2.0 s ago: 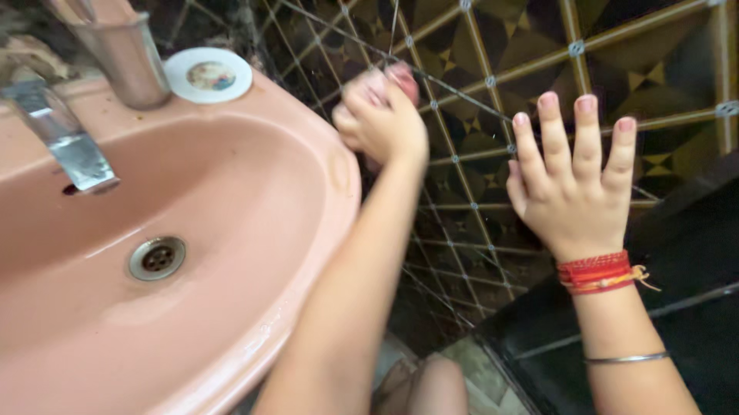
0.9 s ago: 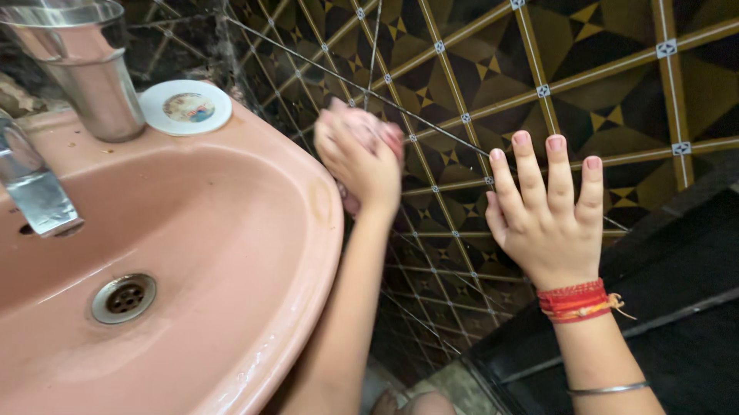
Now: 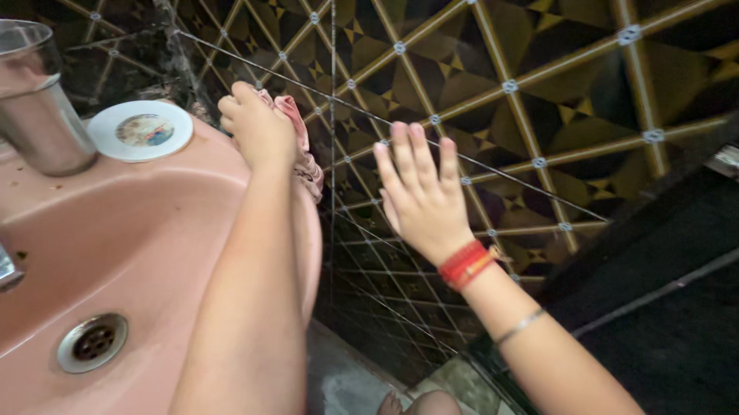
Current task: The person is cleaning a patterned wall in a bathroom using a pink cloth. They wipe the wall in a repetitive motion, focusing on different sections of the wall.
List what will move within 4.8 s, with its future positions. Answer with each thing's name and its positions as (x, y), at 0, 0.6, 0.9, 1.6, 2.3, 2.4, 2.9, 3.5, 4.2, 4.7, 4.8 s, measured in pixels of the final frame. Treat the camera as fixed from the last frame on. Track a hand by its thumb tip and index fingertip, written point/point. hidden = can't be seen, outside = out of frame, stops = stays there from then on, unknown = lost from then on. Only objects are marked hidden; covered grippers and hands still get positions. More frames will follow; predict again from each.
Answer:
pink cloth: (291, 136) (255, 102) (311, 118) (228, 83) (256, 91) (268, 94) (339, 142) (347, 199) (334, 249) (366, 249) (366, 246)
left hand: (273, 103)/(250, 92) (232, 76)/(213, 72) (299, 109)/(280, 97) (204, 65)/(188, 57) (239, 85)/(224, 73) (253, 90)/(236, 84) (333, 134)/(315, 124) (369, 189)/(341, 177) (328, 243)/(332, 238) (368, 248)/(351, 237) (365, 239)/(346, 229)
right hand: (385, 188)/(383, 140) (373, 179)/(366, 129) (369, 179)/(362, 129) (366, 180)/(360, 132) (367, 180)/(361, 131) (366, 180)/(359, 130) (371, 185)/(365, 132) (393, 217)/(377, 180) (396, 240)/(384, 206) stops

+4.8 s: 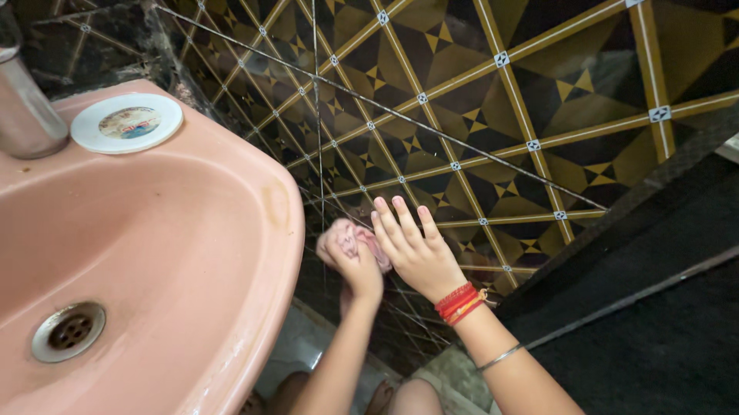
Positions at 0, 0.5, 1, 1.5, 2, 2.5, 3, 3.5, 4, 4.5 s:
pink cloth: (358, 244) (311, 227) (373, 286) (411, 320) (394, 326) (359, 276) (382, 172) (342, 229) (405, 159) (282, 94)
left hand: (357, 237)/(337, 227) (306, 214)/(312, 218) (363, 281)/(350, 274) (391, 303)/(380, 297) (434, 298)/(412, 295) (358, 269)/(343, 255) (425, 178)/(392, 165) (338, 217)/(325, 215) (434, 156)/(408, 128) (253, 66)/(239, 57)
right hand: (386, 240)/(377, 207) (387, 241)/(379, 212) (391, 244)/(382, 212) (392, 242)/(380, 211) (389, 241)/(378, 211) (393, 244)/(379, 213) (448, 225)/(454, 172) (446, 219)/(454, 170) (455, 221)/(466, 172) (454, 223)/(459, 180)

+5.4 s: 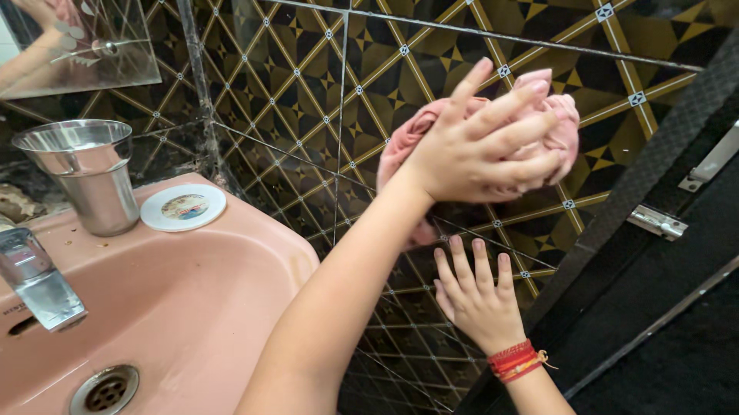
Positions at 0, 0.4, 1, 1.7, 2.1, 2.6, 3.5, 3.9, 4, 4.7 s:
pink cloth: (491, 141) (302, 70) (366, 59) (333, 72) (419, 107) (266, 70) (415, 18) (265, 56) (291, 49) (449, 22)
left hand: (530, 174)/(556, 153) (304, 24)/outside (400, 75)/(406, 34) (354, 73)/(334, 39) (454, 135)/(475, 118) (278, 63)/(229, 31) (407, 57)/(418, 15) (292, 59)/(245, 17) (325, 60)/(287, 4) (437, 77)/(461, 18)
right hand: (438, 282)/(440, 247) (436, 278)/(438, 245) (461, 127)/(502, 42) (457, 123)/(499, 42) (469, 122)/(501, 45) (462, 120)/(499, 47) (468, 123)/(520, 51) (467, 118)/(521, 48) (468, 119)/(520, 46) (473, 118)/(529, 56)

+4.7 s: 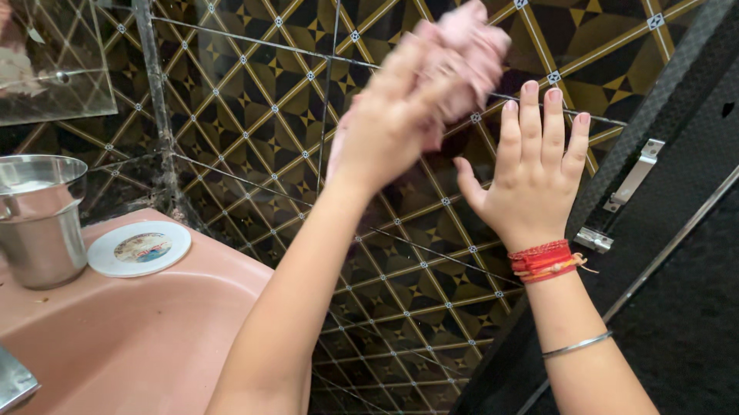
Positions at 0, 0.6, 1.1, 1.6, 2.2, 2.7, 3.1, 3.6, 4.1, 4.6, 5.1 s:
pink cloth: (445, 75) (206, 120) (407, 139) (365, 150) (219, 181) (180, 185) (201, 180) (298, 233) (368, 268) (440, 319) (393, 252)
left hand: (430, 121)/(459, 74) (224, 122)/(179, 104) (424, 175)/(414, 145) (373, 181)/(360, 152) (227, 179)/(192, 166) (198, 198)/(173, 168) (212, 181)/(184, 156) (309, 224)/(275, 206) (368, 319)/(383, 258) (453, 330)/(478, 321) (385, 246)/(396, 259)
right hand: (463, 157)/(515, 107) (465, 160)/(516, 103) (465, 162)/(511, 105) (463, 167)/(509, 111) (458, 160)/(508, 109) (464, 167)/(506, 107) (473, 170)/(509, 107) (473, 168)/(507, 107) (473, 176)/(506, 119) stops

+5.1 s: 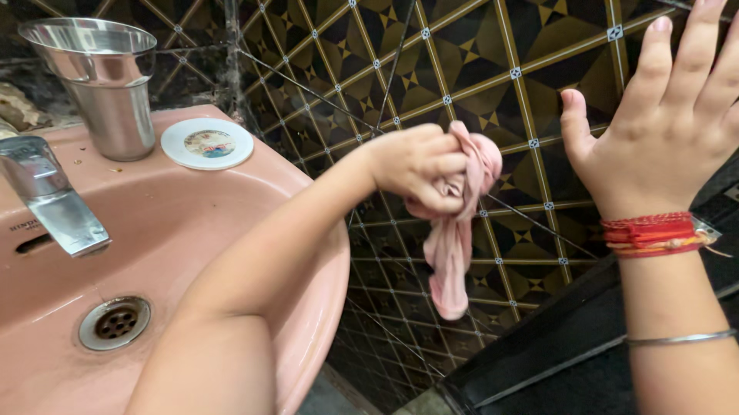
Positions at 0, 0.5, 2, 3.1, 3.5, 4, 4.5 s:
pink cloth: (460, 196) (353, 126) (350, 125) (318, 149) (363, 186) (391, 232) (395, 288)
left hand: (451, 188)/(462, 204) (363, 119)/(365, 116) (352, 144)/(350, 138) (327, 126)/(302, 91) (369, 181)/(361, 166) (394, 259)/(395, 236) (392, 314)/(420, 290)
right hand: (590, 121)/(660, 53) (588, 124)/(657, 55) (595, 128)/(660, 76) (600, 125)/(641, 101) (600, 122)/(635, 115) (599, 122)/(625, 124) (600, 120)/(619, 131)

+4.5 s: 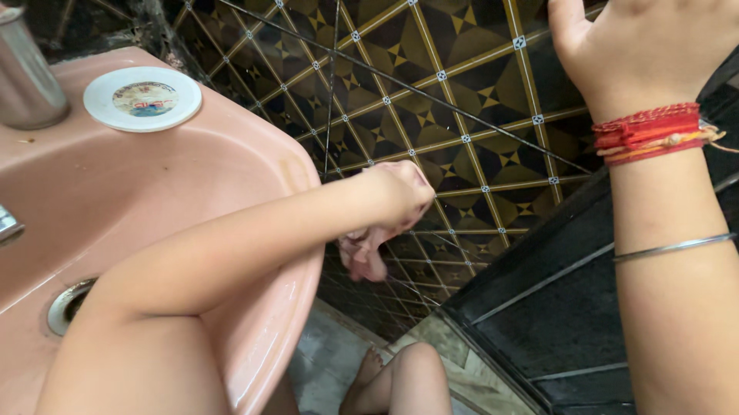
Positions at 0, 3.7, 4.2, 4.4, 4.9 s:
pink cloth: (372, 240) (249, 62) (256, 12) (278, 22) (284, 8)
left hand: (370, 268)/(400, 239) (236, 42)/(206, 10) (286, 43)/(289, 12) (318, 40)/(331, 27) (321, 43)/(335, 14)

